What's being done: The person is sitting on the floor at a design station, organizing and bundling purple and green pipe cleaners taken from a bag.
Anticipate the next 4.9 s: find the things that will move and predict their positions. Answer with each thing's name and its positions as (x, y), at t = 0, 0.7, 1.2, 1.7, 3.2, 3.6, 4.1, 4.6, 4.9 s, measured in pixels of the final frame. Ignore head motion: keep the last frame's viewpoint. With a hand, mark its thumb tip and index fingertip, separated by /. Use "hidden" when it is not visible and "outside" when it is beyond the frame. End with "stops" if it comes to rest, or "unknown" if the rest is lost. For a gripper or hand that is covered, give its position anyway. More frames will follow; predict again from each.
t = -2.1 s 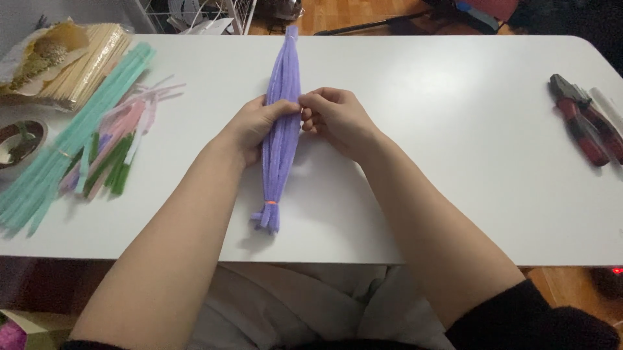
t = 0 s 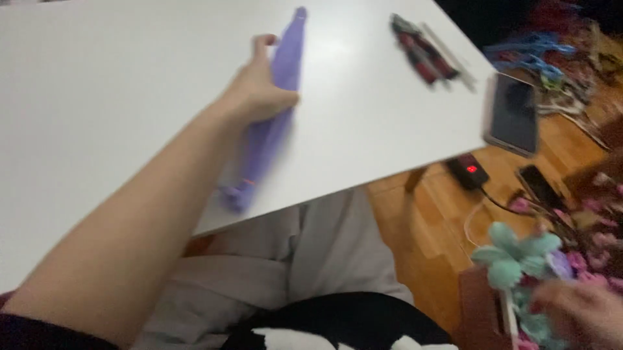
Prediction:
bundle of purple pipe cleaners: (274, 107) (219, 89) (178, 98) (145, 96) stops
left hand: (287, 104)/(269, 38) (244, 94)/(233, 39) (220, 79)/(212, 38) (250, 95)/(256, 85) (245, 105)/(234, 65) (245, 105)/(233, 64) (241, 105)/(227, 60) (246, 103)/(224, 62) (247, 104)/(225, 59)

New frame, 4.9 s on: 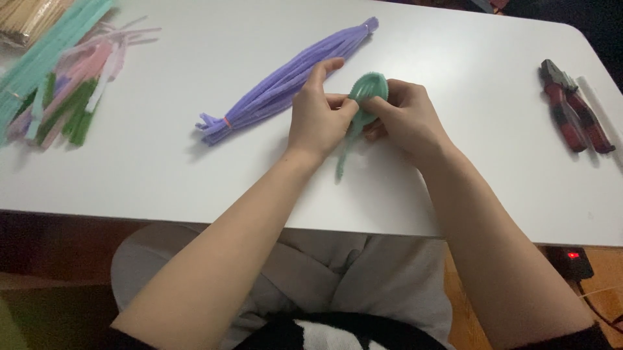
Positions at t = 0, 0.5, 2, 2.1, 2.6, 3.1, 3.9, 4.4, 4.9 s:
mint green pipe cleaner petal: (367, 100) (368, 101) (363, 100) (363, 98) (356, 105) stops
left hand: (347, 105)/(339, 59) (349, 106)/(340, 59) (344, 102)/(318, 60) (344, 101)/(323, 58) (351, 102)/(329, 55) (349, 105)/(323, 57) (343, 110)/(320, 60) (343, 111)/(323, 62) (345, 112)/(325, 63)
right hand: (362, 101)/(360, 102) (362, 101)/(358, 101) (369, 101)/(368, 92) (369, 101)/(367, 94) (362, 104)/(359, 102) (362, 106)/(360, 100) (360, 106)/(359, 101) (358, 101)/(359, 99) (347, 97)/(353, 104)

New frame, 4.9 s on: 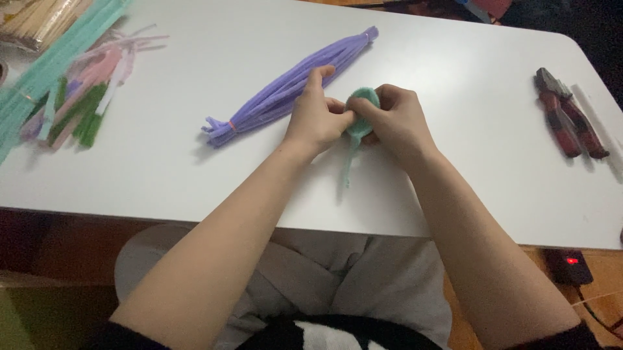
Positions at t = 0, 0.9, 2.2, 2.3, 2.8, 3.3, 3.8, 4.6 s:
bundle of purple pipe cleaners: (291, 86) (291, 86) (292, 103) (291, 106) (292, 109) (294, 111) (296, 112) (289, 113)
mint green pipe cleaner petal: (361, 113) (370, 110) (483, 94) stops
left hand: (349, 117)/(330, 70) (349, 113)/(328, 75) (307, 95)/(295, 95) (307, 97)/(293, 97) (307, 106)/(297, 104) (308, 112)/(299, 110) (310, 114)/(300, 111) (300, 98)/(295, 112)
right hand: (351, 103)/(357, 110) (372, 106)/(376, 103) (310, 84)/(311, 89) (310, 86)/(308, 93) (312, 87)/(307, 98) (313, 93)/(309, 99) (311, 82)/(309, 92) (317, 91)/(313, 86)

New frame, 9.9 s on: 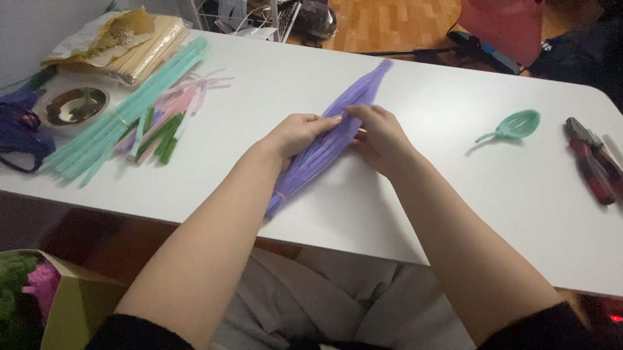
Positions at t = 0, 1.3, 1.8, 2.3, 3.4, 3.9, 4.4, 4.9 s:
bundle of purple pipe cleaners: (329, 136) (363, 83) (363, 83) (363, 83) (363, 83) (363, 83) (291, 119) (329, 144)
mint green pipe cleaner petal: (515, 126) outside outside outside outside hidden hidden hidden
left hand: (340, 122)/(332, 131) (554, 201)/(561, 151) (578, 262)/outside (567, 235)/outside (548, 233)/outside (462, 176)/(452, 156) (274, 121)/(263, 110) (326, 95)/(315, 110)
right hand: (350, 113)/(351, 113) outside outside outside outside (512, 208)/(493, 199) (325, 109)/(328, 113) (325, 107)/(327, 114)

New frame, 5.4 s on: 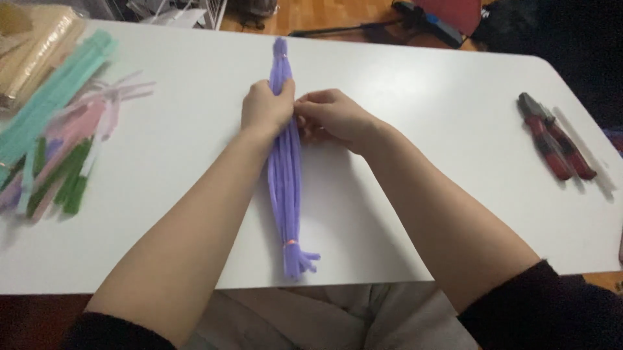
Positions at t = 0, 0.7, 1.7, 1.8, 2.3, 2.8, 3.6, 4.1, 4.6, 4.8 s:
bundle of purple pipe cleaners: (284, 156) (281, 154) (275, 161) (276, 160) (276, 166) (280, 171) (280, 171) (276, 170) (260, 177) (250, 187)
left hand: (296, 85)/(282, 98) (294, 87)/(275, 92) (285, 84)/(274, 96) (286, 85)/(275, 96) (288, 88)/(275, 100) (282, 81)/(275, 99) (274, 78)/(274, 96) (262, 78)/(269, 94) (273, 86)/(277, 91) (290, 97)/(296, 99)
right hand: (293, 106)/(292, 116) (293, 109)/(292, 119) (290, 109)/(290, 118) (291, 108)/(290, 118) (291, 112)/(290, 121) (290, 116)/(289, 123) (293, 117)/(289, 123) (299, 112)/(293, 117) (299, 106)/(294, 115) (294, 88)/(296, 88)

